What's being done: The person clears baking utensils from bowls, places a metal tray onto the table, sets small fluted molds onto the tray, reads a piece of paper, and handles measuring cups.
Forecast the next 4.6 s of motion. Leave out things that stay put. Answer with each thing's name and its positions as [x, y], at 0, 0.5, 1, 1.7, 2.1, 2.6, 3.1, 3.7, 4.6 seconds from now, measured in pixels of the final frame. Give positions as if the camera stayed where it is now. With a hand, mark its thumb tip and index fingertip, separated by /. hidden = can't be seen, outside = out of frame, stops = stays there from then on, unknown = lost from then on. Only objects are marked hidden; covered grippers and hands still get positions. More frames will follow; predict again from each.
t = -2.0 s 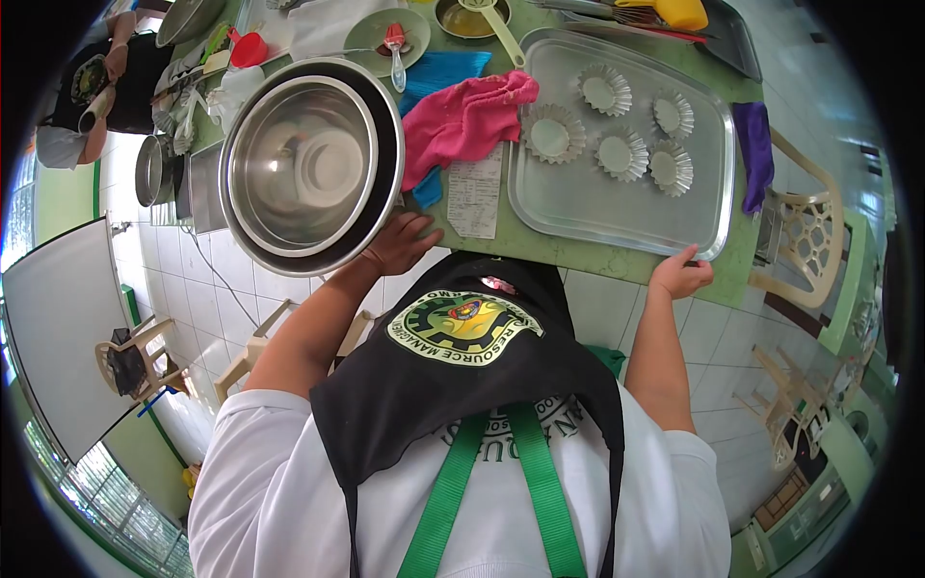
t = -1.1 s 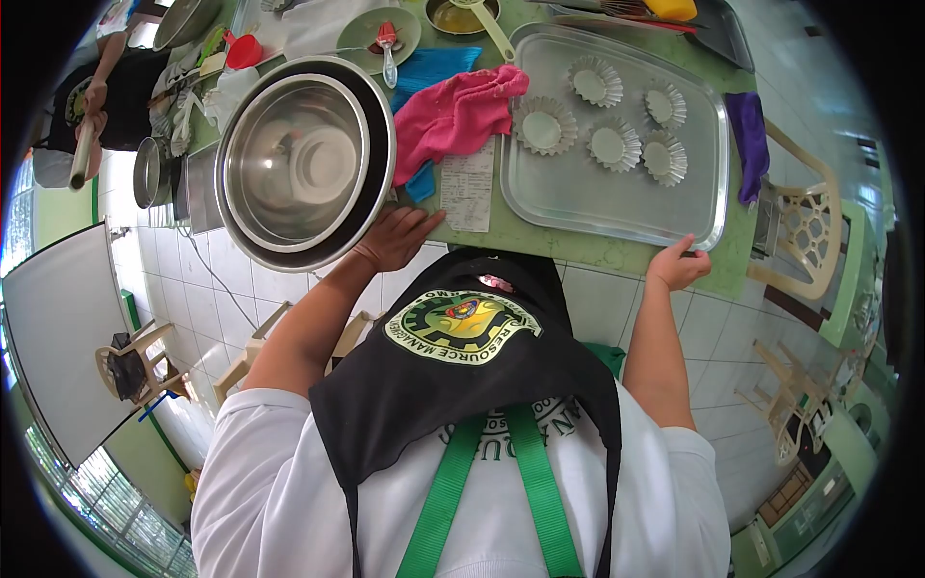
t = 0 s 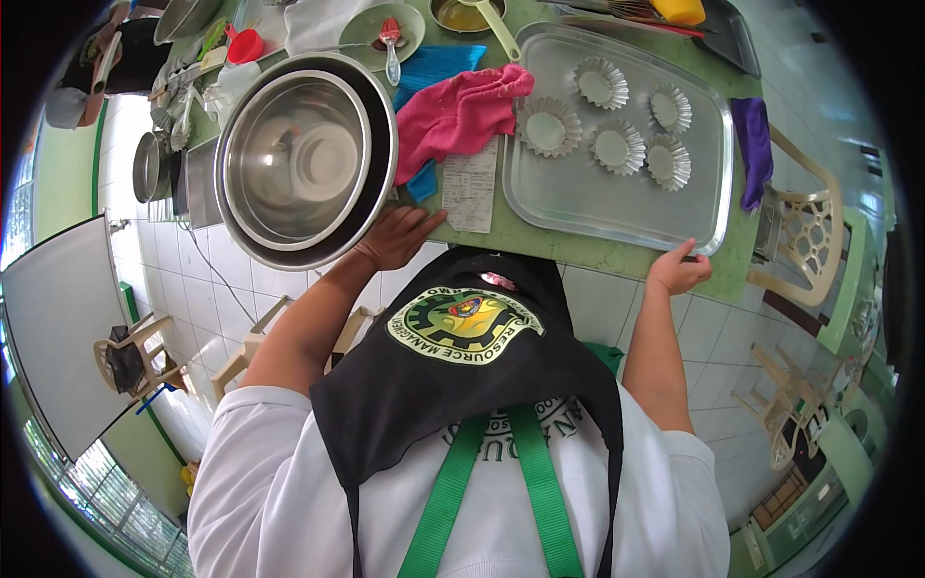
yellow measuring cup: [679, 9] [679, 9] [679, 9] [679, 9] [679, 7] [696, 13] [672, 57] [639, 26] [573, 42]
orange measuring cup: hidden hidden hidden hidden hidden outside [664, 54] [629, 15] [577, 22]
left hand: [421, 237]/[444, 214] [421, 237]/[444, 214] [421, 236]/[442, 215] [420, 237]/[441, 216] [419, 239]/[441, 215] [417, 240]/[442, 214] [420, 239]/[441, 214] [427, 260]/[448, 228] [534, 71]/[559, 63]
right hand: [690, 239]/[698, 258] [690, 238]/[697, 258] [690, 238]/[697, 257] [694, 243]/[700, 261] [638, 4]/outside [657, 7]/[654, 12] [695, 113]/[693, 107] [672, 90]/[669, 84] [644, 116]/[636, 111]

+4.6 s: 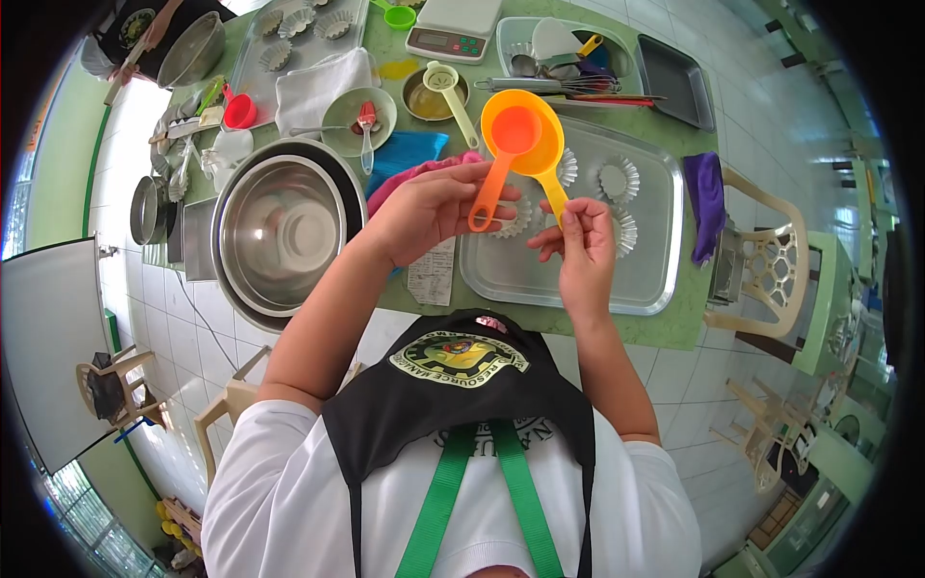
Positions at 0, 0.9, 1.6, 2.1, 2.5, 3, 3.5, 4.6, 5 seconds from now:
yellow measuring cup: [523, 131] [517, 137] [674, 124] [652, 86] [650, 78] [635, 71] [627, 70] [609, 49] [590, 33]
orange measuring cup: [515, 130] [524, 150] [667, 126] [646, 90] [645, 81] [628, 73] [621, 73] [599, 63] [587, 58]
blue measuring cup: hidden hidden [620, 51] [620, 51] [609, 54] [605, 12] [600, 13] [487, 33] [461, 49]
yellow measuring spoon: [590, 45] [590, 45] [600, 43] [577, 44] [555, 45] stops
white plastic dough scraper: [554, 39] [554, 39] [540, 35] [534, 29] stops
left hand: [473, 185]/[500, 168] [499, 228]/[518, 188] [598, 52]/[586, 48] [587, 41]/[582, 37] [592, 41]/[585, 40] [589, 9]/[581, 5] [586, 9]/[575, 4] [480, 41]/[482, 12] [460, 61]/[451, 29]
right hand: [571, 211]/[565, 206] [536, 231]/[549, 201] [669, 182]/[672, 161] [662, 140]/[661, 120] [663, 128]/[662, 106] [645, 115]/[643, 95] [635, 115]/[633, 94] [636, 95]/[634, 66] [625, 71]/[621, 50]

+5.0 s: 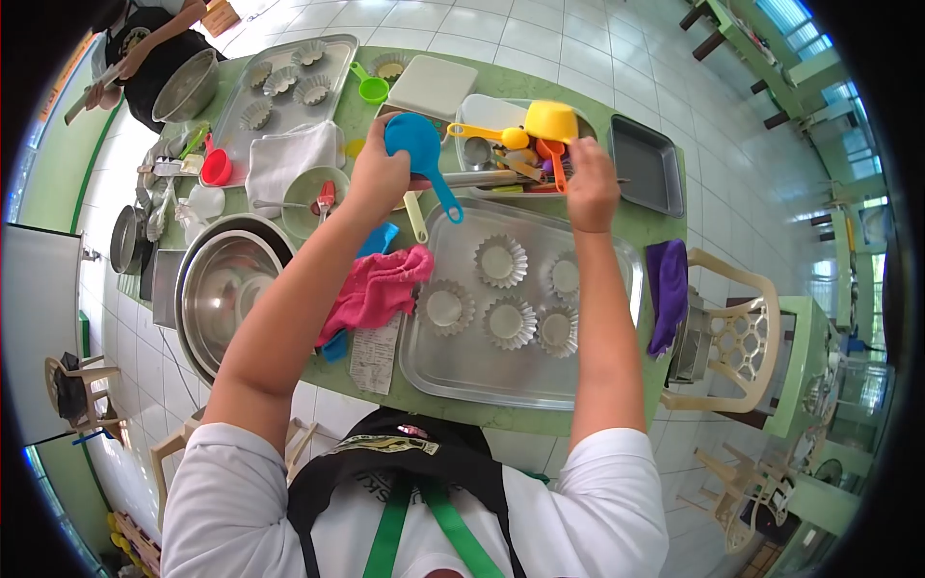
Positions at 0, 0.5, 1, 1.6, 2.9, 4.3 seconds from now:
yellow measuring cup: [551, 121] [499, 138] [414, 178] [548, 165] [507, 210] [507, 210]
blue measuring cup: [412, 142] [403, 147] [406, 200] [554, 167] [501, 192] [501, 192]
left hand: [405, 158]/[403, 119] [388, 164]/[389, 134] [361, 205]/[363, 165] [464, 221]/[473, 209] [335, 379]/[346, 364] [351, 384]/[371, 366]
right hand: [583, 164]/[580, 142] [531, 224]/[532, 202] [411, 317]/[424, 275] [530, 199]/[520, 194] unknown

